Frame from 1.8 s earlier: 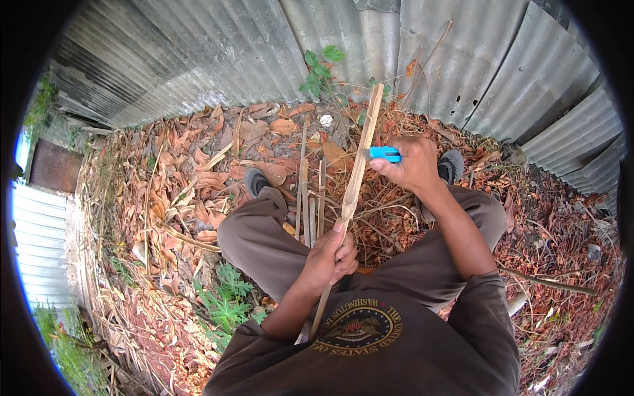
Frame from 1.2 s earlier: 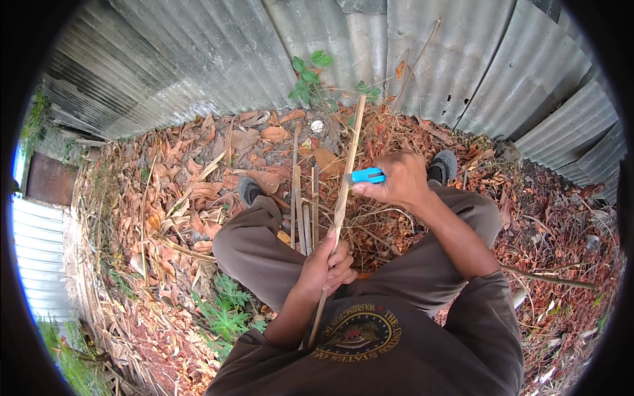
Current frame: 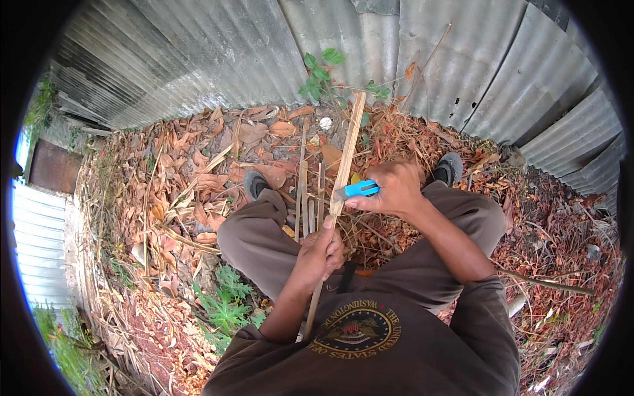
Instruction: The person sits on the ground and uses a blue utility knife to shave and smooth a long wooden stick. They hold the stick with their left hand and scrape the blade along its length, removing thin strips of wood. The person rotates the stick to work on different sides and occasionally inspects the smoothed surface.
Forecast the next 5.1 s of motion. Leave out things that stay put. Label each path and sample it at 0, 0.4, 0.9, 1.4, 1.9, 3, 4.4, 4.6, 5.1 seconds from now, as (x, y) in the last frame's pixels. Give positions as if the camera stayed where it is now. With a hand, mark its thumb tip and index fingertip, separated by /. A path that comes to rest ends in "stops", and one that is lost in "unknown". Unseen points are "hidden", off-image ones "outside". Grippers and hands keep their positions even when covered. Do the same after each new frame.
blue utility knife: (361, 189) (366, 175) (373, 166) (448, 101) (387, 152) (423, 120) (390, 165) (432, 144) (501, 134)
pale bamboo strip: (333, 216) (334, 215) (339, 217) (361, 250) (342, 227) (336, 243) (345, 230) (368, 223) (353, 217)
left hand: (325, 220)/(329, 251) (326, 220)/(329, 251) (330, 222)/(331, 254) (351, 256)/(346, 285) (335, 233)/(334, 263) (325, 254)/(325, 282) (339, 237)/(336, 263) (345, 262)/(344, 278) (274, 270)/(270, 278)
right hand: (349, 196)/(381, 183) (352, 192)/(384, 181) (358, 180)/(388, 164) (430, 95)/(441, 120) (366, 172)/(395, 168) (408, 117)/(424, 135) (365, 168)/(367, 182) (407, 138)/(402, 152) (493, 116)/(478, 121)

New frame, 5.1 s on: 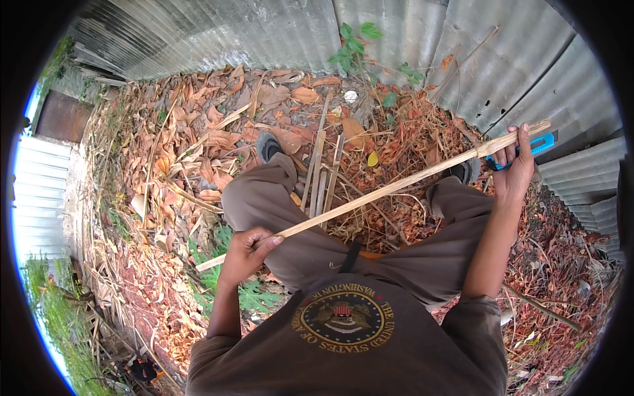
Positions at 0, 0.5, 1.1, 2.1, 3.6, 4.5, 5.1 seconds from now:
blue utility knife: (533, 147) (481, 151) (474, 162) (444, 166) (446, 103) (422, 102) (403, 99)
pale bamboo strip: (371, 196) (249, 52) (174, 156) (188, 171) stops
brownish bamboo strip: (332, 178) (332, 178) (332, 178) (333, 179) (326, 98) (373, 112) (366, 113)
left hand: (279, 239)/(273, 246) (196, 158)/(201, 160) (183, 225)/(190, 242) (335, 203)/(325, 202) (255, 144)/(244, 134) (374, 110)/(377, 134) (373, 113)/(376, 133)
right hand: (529, 127)/(513, 128) (463, 139)/(454, 152) (458, 152)/(453, 166) (425, 162)/(427, 178) (445, 108)/(454, 98) (407, 106)/(427, 96) (386, 105)/(420, 96)

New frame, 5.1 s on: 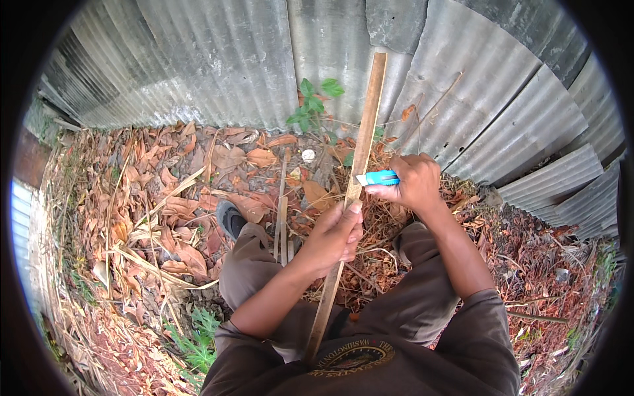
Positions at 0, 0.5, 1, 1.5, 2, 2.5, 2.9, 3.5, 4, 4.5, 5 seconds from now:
blue utility knife: (381, 178) (415, 140) (465, 146) (380, 186) (376, 182) (426, 124) (439, 157) (374, 201) (396, 150) (394, 172) (391, 175)
brownish bamboo strip: (350, 206) (366, 229) (332, 230) (343, 217) (345, 222) (366, 242) (343, 243) (343, 233) (353, 238) (359, 247) (353, 251)
left hand: (357, 204)/(359, 223) (373, 227)/(368, 244) (339, 240)/(344, 250) (344, 214)/(351, 234) (353, 216)/(354, 235) (369, 242)/(365, 260) (344, 249)/(343, 268) (349, 238)/(348, 255) (366, 249)/(361, 266) (361, 256)/(357, 270) (356, 260)/(352, 273)
right hand: (365, 188)/(397, 172) (399, 147)/(424, 149) (464, 143)/(468, 163) (365, 199)/(394, 188) (363, 195)/(393, 177) (409, 137)/(428, 147) (426, 158)/(440, 167) (361, 217)/(390, 195) (396, 144)/(419, 144) (399, 165)/(415, 189) (376, 188)/(404, 177)

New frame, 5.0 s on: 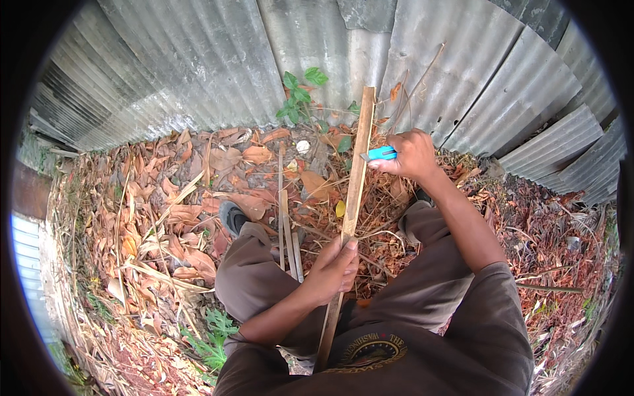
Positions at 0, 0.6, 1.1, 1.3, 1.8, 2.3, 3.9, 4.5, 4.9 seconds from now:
blue utility knife: (381, 153) (443, 113) (394, 154) (372, 175) (369, 163) (369, 157) (419, 110) (364, 179) (368, 168)
brownish bamboo strip: (348, 233) (365, 242) (325, 219) (318, 201) (339, 204) (335, 221) (359, 229) (339, 215) (341, 217)
left hand: (353, 242)/(351, 256) (368, 277)/(368, 290) (323, 229)/(335, 223) (323, 195)/(329, 190) (341, 197)/(351, 193) (355, 221)/(351, 209) (355, 234)/(374, 245) (341, 212)/(356, 222) (347, 216)/(356, 222)
right hand: (367, 168)/(395, 155) (440, 87)/(450, 112) (381, 159)/(398, 158) (361, 187)/(381, 175) (356, 174)/(382, 162) (360, 161)/(385, 151) (403, 111)/(425, 126) (351, 191)/(383, 180) (359, 175)/(387, 163)

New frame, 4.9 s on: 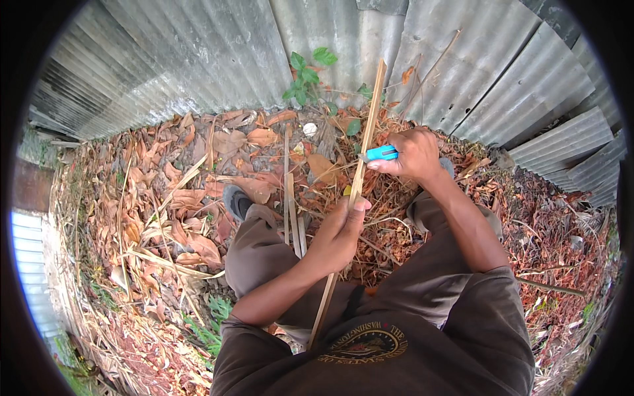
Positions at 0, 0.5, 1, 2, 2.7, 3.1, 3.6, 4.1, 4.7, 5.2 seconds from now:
blue utility knife: (381, 153) (377, 166) (391, 126) (371, 178) (372, 176) (393, 126) (456, 95) (404, 130) (386, 174) (388, 160)
brownish bamboo strip: (353, 205) (351, 201) (357, 209) (344, 205) (348, 210) (359, 217) (419, 270) (335, 214) (357, 207) (357, 206)
left hand: (360, 205)/(368, 210) (356, 201)/(368, 209) (369, 220)/(372, 222) (343, 203)/(363, 220) (352, 206)/(369, 224) (357, 217)/(372, 234) (377, 262)/(387, 281) (329, 207)/(350, 220) (365, 192)/(366, 206) (365, 198)/(368, 213)
right hand: (372, 161)/(400, 149) (366, 177)/(394, 165) (388, 126)/(411, 133) (361, 195)/(392, 176) (365, 178)/(393, 169) (380, 131)/(406, 135) (446, 87)/(456, 114) (400, 135)/(412, 136) (375, 189)/(403, 172) (379, 165)/(407, 158)

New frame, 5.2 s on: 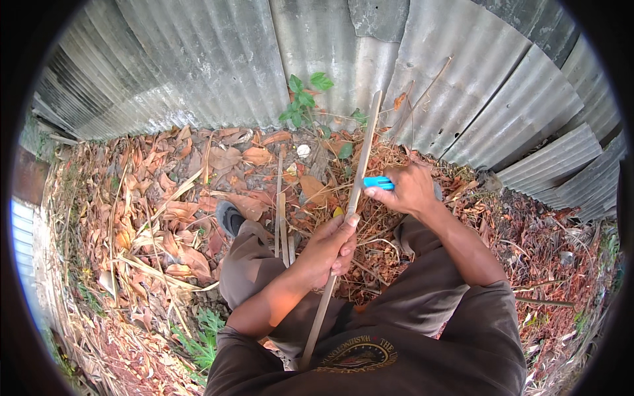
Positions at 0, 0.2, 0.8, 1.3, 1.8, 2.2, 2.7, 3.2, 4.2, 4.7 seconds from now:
blue utility knife: (377, 183) (369, 196) (376, 178) (434, 136) (367, 199) (369, 183) (363, 194) (368, 189) (377, 185) (373, 198)
brownish bamboo strip: (347, 226) (343, 226) (344, 230) (344, 226) (337, 220) (338, 221) (334, 224) (339, 227) (337, 214) (341, 210)
left hand: (354, 219)/(356, 233) (350, 218)/(353, 230) (349, 224)/(349, 240) (342, 220)/(347, 241) (348, 214)/(349, 227) (352, 223)/(347, 237) (347, 227)/(347, 236) (348, 232)/(345, 242) (330, 204)/(355, 222) (325, 201)/(342, 229)
right hand: (369, 188)/(396, 182) (359, 206)/(388, 192) (366, 181)/(392, 174) (420, 127)/(437, 152) (357, 213)/(388, 201) (361, 188)/(389, 179) (352, 204)/(381, 189) (358, 203)/(386, 189) (363, 194)/(389, 189) (358, 214)/(386, 194)

